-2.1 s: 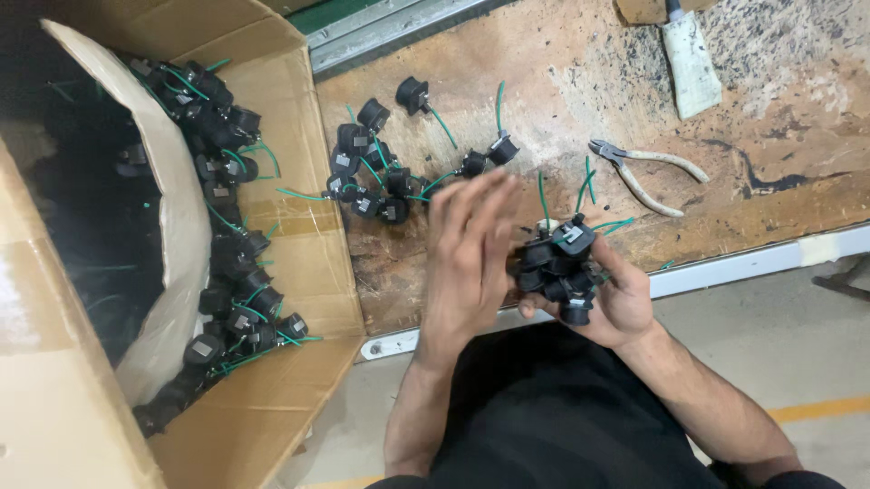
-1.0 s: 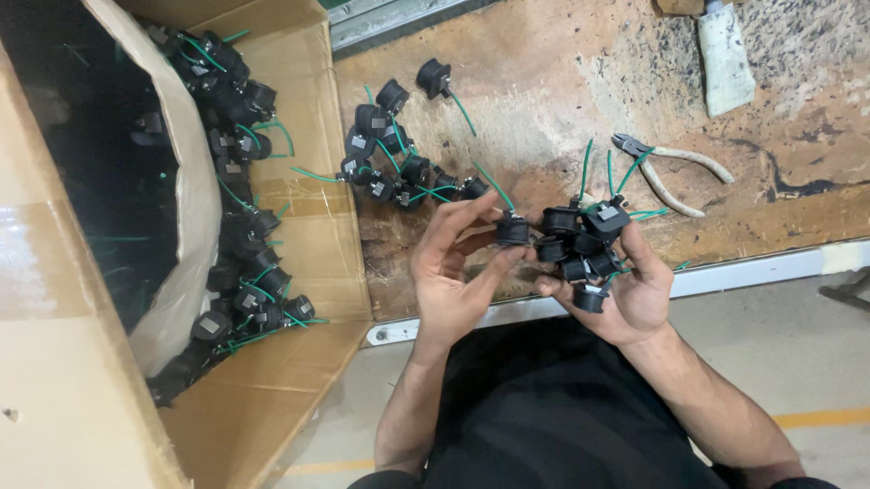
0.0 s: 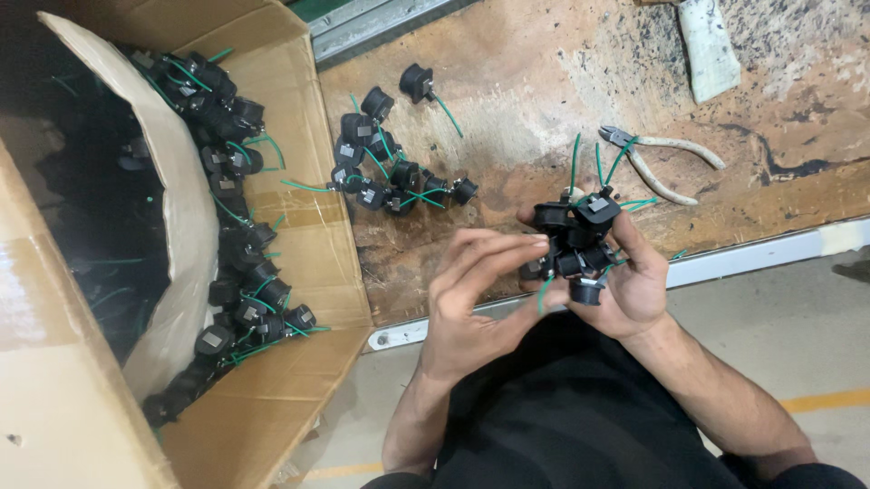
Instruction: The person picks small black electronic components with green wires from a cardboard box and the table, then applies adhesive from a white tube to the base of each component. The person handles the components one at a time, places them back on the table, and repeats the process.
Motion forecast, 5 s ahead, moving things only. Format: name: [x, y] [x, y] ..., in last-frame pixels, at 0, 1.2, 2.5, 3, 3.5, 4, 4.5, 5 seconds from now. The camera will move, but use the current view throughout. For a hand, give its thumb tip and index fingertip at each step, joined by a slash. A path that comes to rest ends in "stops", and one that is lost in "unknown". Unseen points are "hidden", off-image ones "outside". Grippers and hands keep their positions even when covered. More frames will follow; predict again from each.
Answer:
black component with green wire: [464, 190] [485, 227] [508, 246] stops
black component with green wire: [434, 187] [434, 187] [433, 187] [492, 225] [513, 245] [550, 262] [555, 248] [554, 248]
black component with green wire: [404, 174] [404, 174] [404, 174] [404, 174] [404, 174] [404, 174] [408, 181] [449, 208]
left hand: [546, 281]/[531, 243] [496, 248]/[456, 210] [458, 208]/[427, 172] [495, 250]/[456, 211] [520, 267]/[501, 226] [554, 285]/[534, 229] [423, 217]/[421, 172] [461, 226]/[450, 206]

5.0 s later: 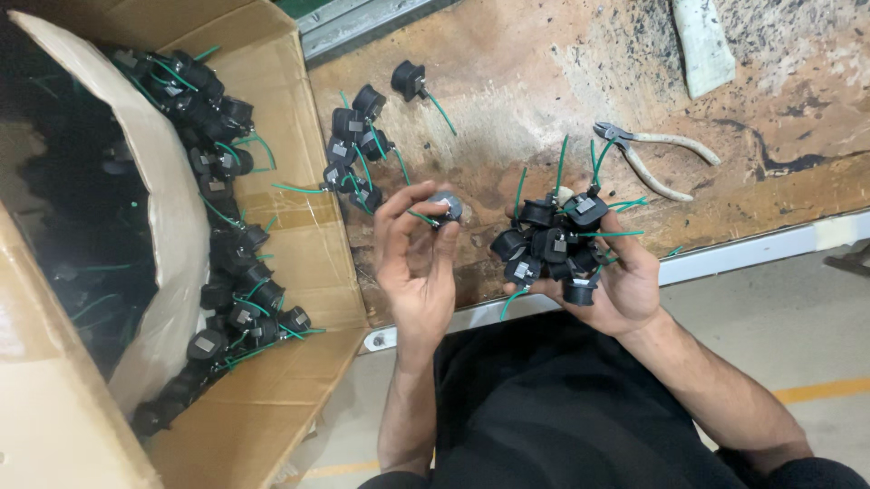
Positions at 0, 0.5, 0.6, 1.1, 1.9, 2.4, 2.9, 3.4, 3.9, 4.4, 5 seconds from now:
black component with green wire: [443, 208] [478, 236] [485, 243] [595, 277] [613, 272] stops
black component with green wire: [392, 209] [392, 209] [392, 209] [392, 209] [392, 209] [446, 223] [506, 256] [580, 254] [573, 254] stops
black component with green wire: [367, 197] [367, 197] [367, 197] [367, 197] [367, 197] [419, 183] [422, 187] [422, 187] [422, 187] [432, 189] [499, 233]
left hand: [456, 225]/[444, 205] [492, 254]/[458, 215] [500, 262]/[468, 227] [588, 290]/[595, 256] [410, 221]/[348, 198] [455, 239]/[435, 199] [530, 260]/[490, 220] [606, 279]/[567, 215] [454, 225]/[433, 217] [433, 206]/[418, 207] [498, 256]/[471, 214]
right hand: [618, 210]/[536, 200] [616, 211]/[551, 195] [617, 212]/[563, 189] [614, 212]/[556, 209] [614, 201]/[549, 189] [617, 202]/[545, 194] [613, 205]/[550, 207] [615, 209]/[556, 211] [609, 203]/[535, 198] [610, 202]/[535, 197] [611, 210]/[544, 201]

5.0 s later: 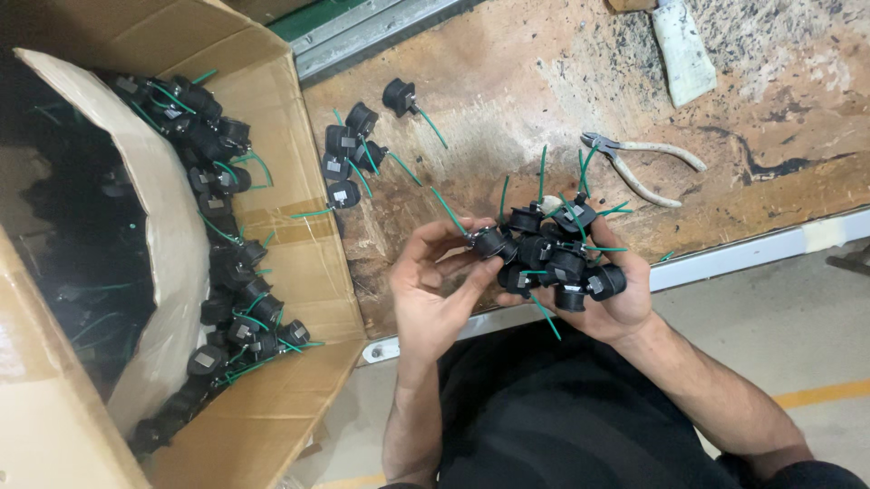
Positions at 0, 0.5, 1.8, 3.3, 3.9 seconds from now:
black component with green wire: [492, 243] [539, 247] hidden hidden hidden
black component with green wire: [334, 167] [334, 167] [392, 205] [480, 269] [492, 276]
left hand: [493, 265]/[466, 224] [550, 267]/[528, 223] [401, 220]/[379, 168] [522, 269]/[487, 242] [517, 286]/[483, 256]
right hand: [605, 216]/[538, 209] [605, 221]/[544, 219] [616, 209]/[527, 203] stops

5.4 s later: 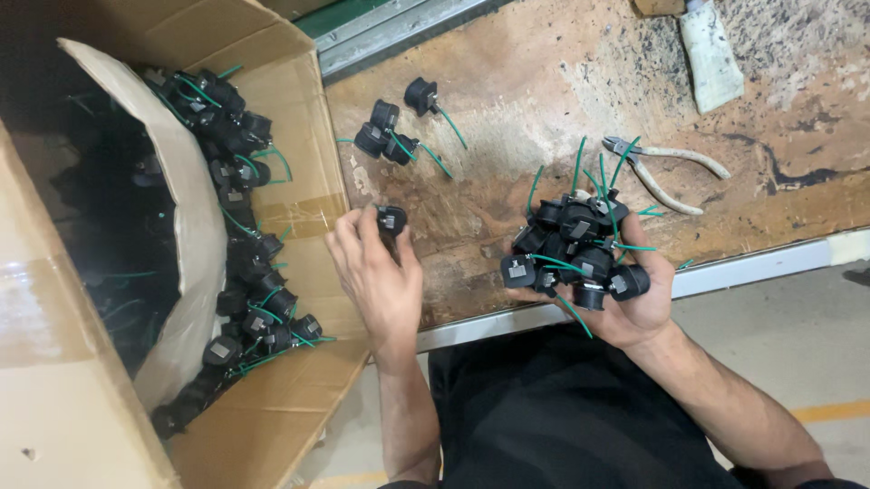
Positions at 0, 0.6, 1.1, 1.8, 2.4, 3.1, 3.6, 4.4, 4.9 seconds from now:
black component with green wire: [390, 220] [495, 249] [559, 269] [559, 276] [558, 278] [557, 278] [561, 279] hidden hidden
black component with green wire: [371, 139] [371, 139] [371, 139] [415, 168] [424, 223] [476, 243] [508, 265] [558, 266] [554, 263]
black component with green wire: [385, 115] [385, 115] [385, 115] [414, 140] [429, 159] stops
black component with green wire: [400, 148] [400, 148] [400, 148] [433, 167] [447, 185] stops
left hand: [403, 231]/[376, 204] [515, 264]/[486, 223] [578, 290]/[548, 244] [432, 187]/[402, 135] [446, 225]/[411, 210] [493, 261]/[466, 219] [522, 287]/[504, 236] [564, 286]/[565, 237] [450, 232]/[473, 204]
right hand: [639, 210]/[545, 206] [638, 212]/[550, 208] [637, 207]/[556, 202] [639, 200]/[547, 195] [640, 203]/[545, 196] [639, 205]/[551, 195] [638, 207]/[555, 204] [636, 209]/[566, 204] [642, 202]/[545, 199]

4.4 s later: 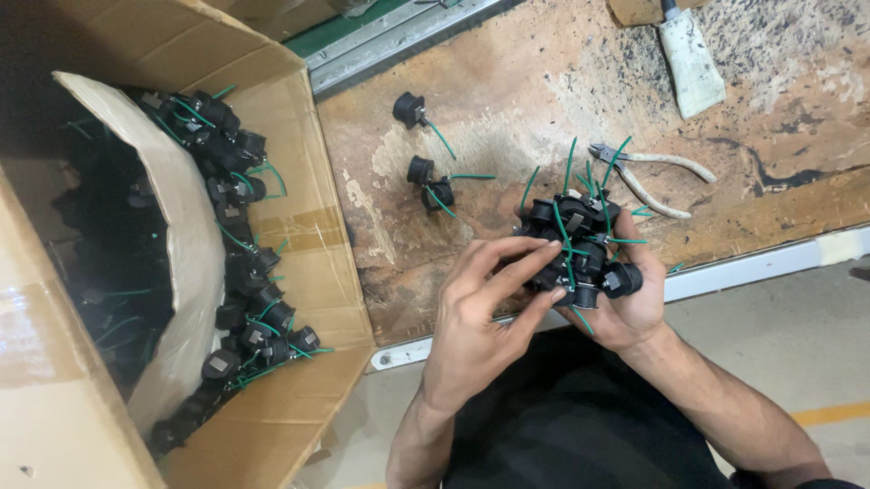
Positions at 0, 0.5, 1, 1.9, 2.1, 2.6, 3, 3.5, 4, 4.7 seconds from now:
bunch of black components with green wires: [572, 247] [570, 249] [569, 249] [571, 247] [570, 248] [590, 238] [597, 224] [580, 243] [572, 242] [572, 248]
black component with green wire: [621, 278] [621, 279] [622, 279] [622, 279] [621, 278] [636, 271] [641, 255] [628, 273] [622, 276] hidden
black component with green wire: [420, 171] [420, 171] [406, 207] [472, 244] [470, 237] [545, 272] [578, 265] [542, 264] [590, 278] [634, 257]
left hand: [557, 293]/[554, 244] [443, 241]/[464, 213] [416, 216]/[410, 184] [487, 257]/[465, 226] [479, 258]/[452, 220] [548, 288]/[520, 249] [586, 283]/[556, 243] [552, 278]/[522, 237] [599, 290]/[582, 250] [447, 215]/[432, 187]
right hand: [629, 214]/[559, 210] [634, 207]/[537, 206] [632, 207]/[540, 203] [633, 207]/[542, 202] [632, 206]/[536, 204] [649, 204]/[559, 203] [654, 191]/[580, 194] [645, 204]/[550, 205] [631, 219]/[577, 217] [633, 210]/[551, 197]

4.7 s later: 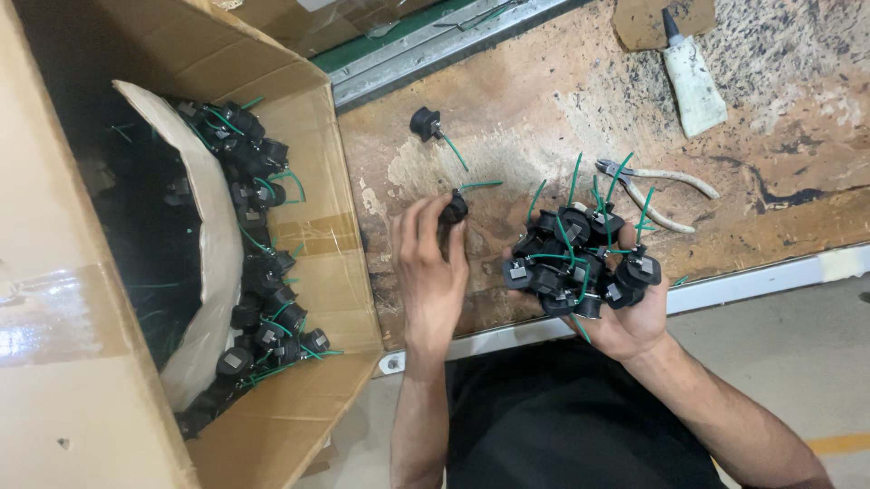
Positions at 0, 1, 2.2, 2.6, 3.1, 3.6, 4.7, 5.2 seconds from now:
bunch of black components with green wires: [578, 261] [582, 263] [579, 258] [581, 257] [582, 258] [597, 262] [601, 251] [600, 248]
black component with green wire: [518, 273] hidden [517, 272] [515, 272] [515, 272] hidden [543, 264] [542, 263]
black component with green wire: [639, 270] [639, 272] [644, 269] [645, 269] [645, 269] [663, 273] hidden hidden
black component with green wire: [453, 209] [516, 256] hidden hidden hidden hidden hidden hidden
black component with green wire: [426, 124] [426, 124] [434, 159] [435, 194] [528, 251] [554, 249] hidden hidden
left hand: [457, 225]/[444, 198] [530, 275]/[500, 235] [445, 192]/[427, 140] [444, 204]/[425, 184] [538, 263]/[503, 251] [539, 264]/[516, 242] [399, 218]/[381, 161] [401, 205]/[384, 143]
right hand: [639, 225]/[558, 210] [636, 228]/[557, 220] [639, 232]/[565, 213] [639, 226]/[560, 214] [639, 233]/[572, 217] [646, 224]/[565, 219] [655, 215]/[559, 207] [659, 207]/[556, 204]

